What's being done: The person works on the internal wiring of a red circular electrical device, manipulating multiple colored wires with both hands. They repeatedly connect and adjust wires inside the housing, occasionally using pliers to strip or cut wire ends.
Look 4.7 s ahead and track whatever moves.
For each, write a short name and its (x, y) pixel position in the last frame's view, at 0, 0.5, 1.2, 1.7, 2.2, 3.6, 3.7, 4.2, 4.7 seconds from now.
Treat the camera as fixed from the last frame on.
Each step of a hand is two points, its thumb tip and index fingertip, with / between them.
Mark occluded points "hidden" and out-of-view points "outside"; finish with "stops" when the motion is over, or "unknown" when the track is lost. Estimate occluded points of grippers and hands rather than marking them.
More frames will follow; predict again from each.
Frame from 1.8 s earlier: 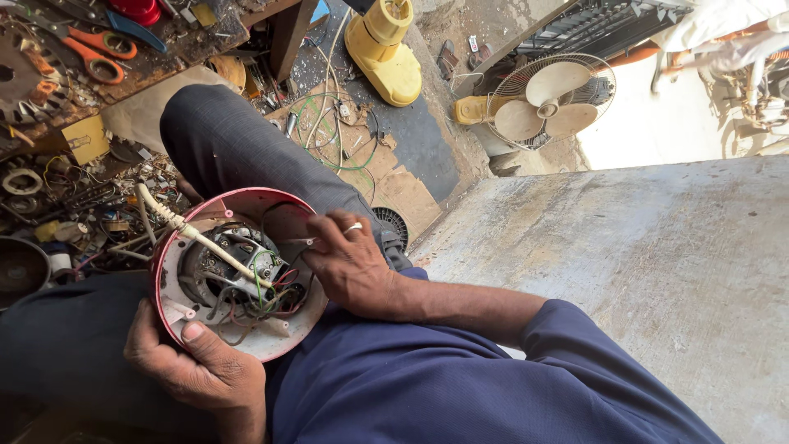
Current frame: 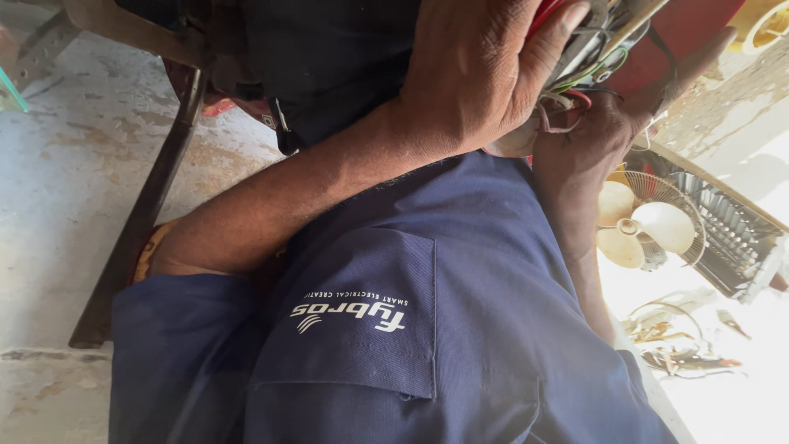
red round motor housing with wires: (604, 49) (606, 48) (568, 86) (516, 73) (487, 27) outside outside stops
right hand: (550, 94)/(571, 84) (572, 112)/(578, 102) (554, 130)/(547, 115) (564, 139)/(578, 122) (574, 43)/(559, 43) unknown

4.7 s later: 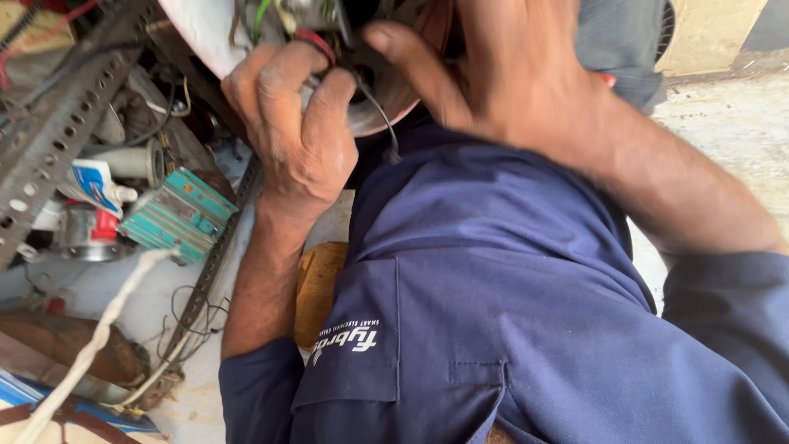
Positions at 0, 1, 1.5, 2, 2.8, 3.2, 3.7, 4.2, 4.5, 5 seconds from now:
red round motor housing with wires: (314, 27) (312, 29) (300, 24) (319, 14) (331, 20) (338, 21) (332, 14) (334, 13) (335, 9) (332, 15)
left hand: (347, 82)/(348, 71) (330, 95)/(323, 89) (352, 113)/(329, 91) (301, 67)/(286, 60) (335, 60)/(328, 59) (330, 68)/(326, 66) (332, 77)/(327, 71) (335, 75)/(330, 77) (342, 73)/(341, 79) (345, 74)/(329, 86)
right hand: (399, 44)/(420, 17) (373, 131)/(345, 94) (376, 119)/(368, 76) (390, 143)/(362, 117) (425, 60)/(420, 36) (421, 83)/(415, 55) (424, 95)/(418, 55) (420, 103)/(417, 55) (418, 103)/(415, 55) (417, 92)/(413, 56)

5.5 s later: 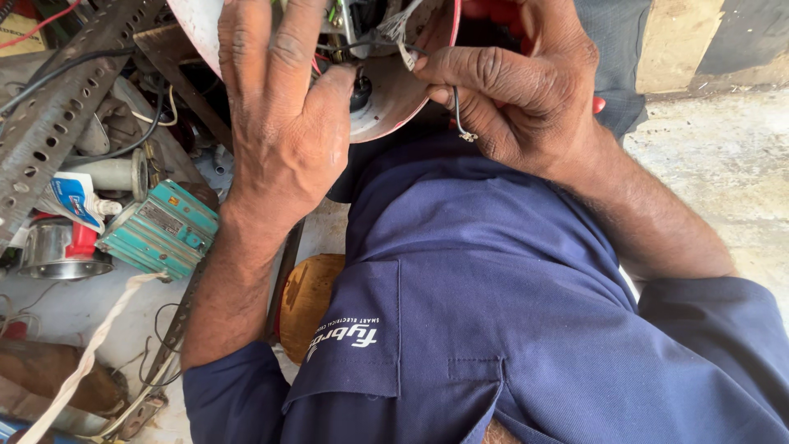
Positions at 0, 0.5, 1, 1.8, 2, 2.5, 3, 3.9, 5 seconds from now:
red round motor housing with wires: (339, 31) (328, 29) (332, 22) (327, 19) (325, 22) (320, 19) (318, 34) (338, 25) (319, 23)
left hand: (336, 99)/(331, 87) (346, 117)/(337, 97) (360, 99)/(357, 87) (344, 75)/(345, 73) (337, 83)/(341, 80) (332, 81)/(332, 72) (342, 91)/(345, 79) (388, 106)/(375, 90) (324, 73)/(318, 77)
right hand: (424, 95)/(428, 64) (367, 134)/(389, 80) (389, 108)/(395, 75) (425, 122)/(409, 95) (425, 119)/(404, 101) (434, 114)/(407, 87) (374, 107)/(379, 85) (400, 113)/(400, 121) (429, 27)/(437, 13)

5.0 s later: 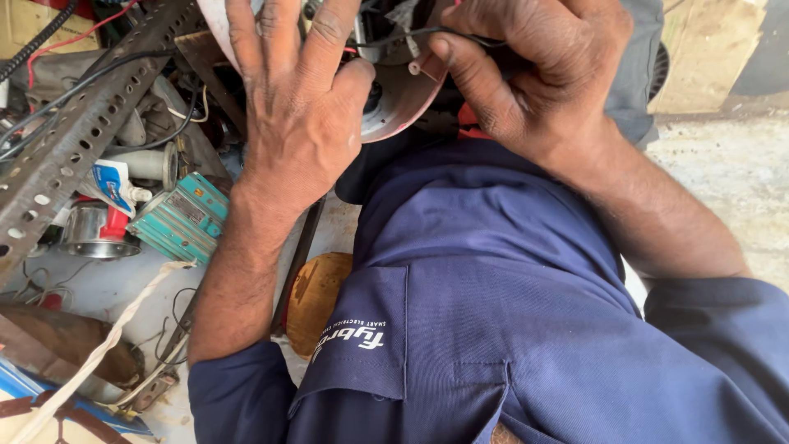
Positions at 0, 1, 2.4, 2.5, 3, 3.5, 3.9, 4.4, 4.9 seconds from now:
red round motor housing with wires: (351, 35) (344, 35) (355, 57) (356, 55) (361, 54) (360, 61) (365, 40) (372, 38) outside
left hand: (352, 81)/(347, 84) (362, 85)/(355, 98) (370, 98)/(356, 111) (365, 89)/(351, 107) (361, 86)/(349, 110) (365, 95)/(352, 111) (360, 79)/(342, 92) (366, 74)/(363, 80) (243, 104)/(199, 78)
right hand: (455, 43)/(463, 30) (447, 60)/(462, 37) (451, 40)/(461, 50) (455, 34)/(465, 47) (443, 32)/(470, 45) (438, 25)/(472, 40) (474, 9)/outside outside outside

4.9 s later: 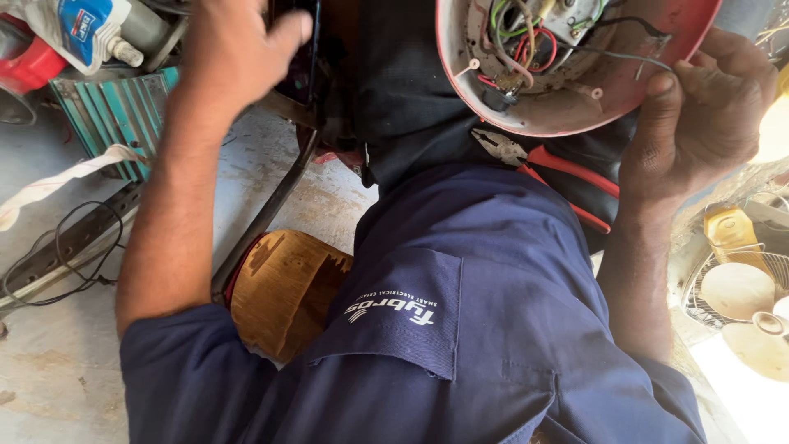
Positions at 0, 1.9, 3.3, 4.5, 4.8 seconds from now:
red round motor housing with wires: (573, 31) (572, 0) (564, 16) (580, 44) (576, 19)
right hand: (655, 76)/(674, 66) (667, 63)/(687, 40) (661, 81)/(681, 61) (658, 123)/(719, 75) (654, 115)/(719, 62)

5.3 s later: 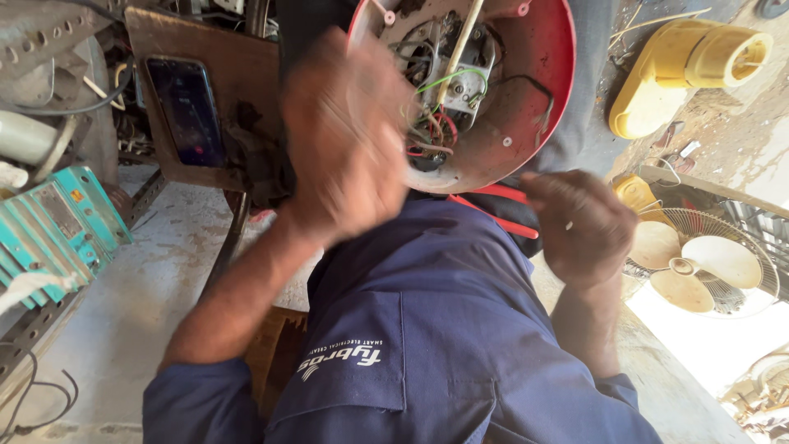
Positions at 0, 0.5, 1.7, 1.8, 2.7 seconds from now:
smartphone: (187, 112) (187, 112) (186, 79) (186, 77) (159, 84)
left hand: (393, 134)/(393, 84) (479, 193)/(486, 167) (219, 49)/(201, 61) (206, 76)/(159, 45) (133, 88)/(153, 34)
right hand: (537, 191)/(533, 179) (522, 201)/(539, 190) (567, 148)/(598, 114) (568, 142)/(608, 103) (535, 147)/(554, 119)

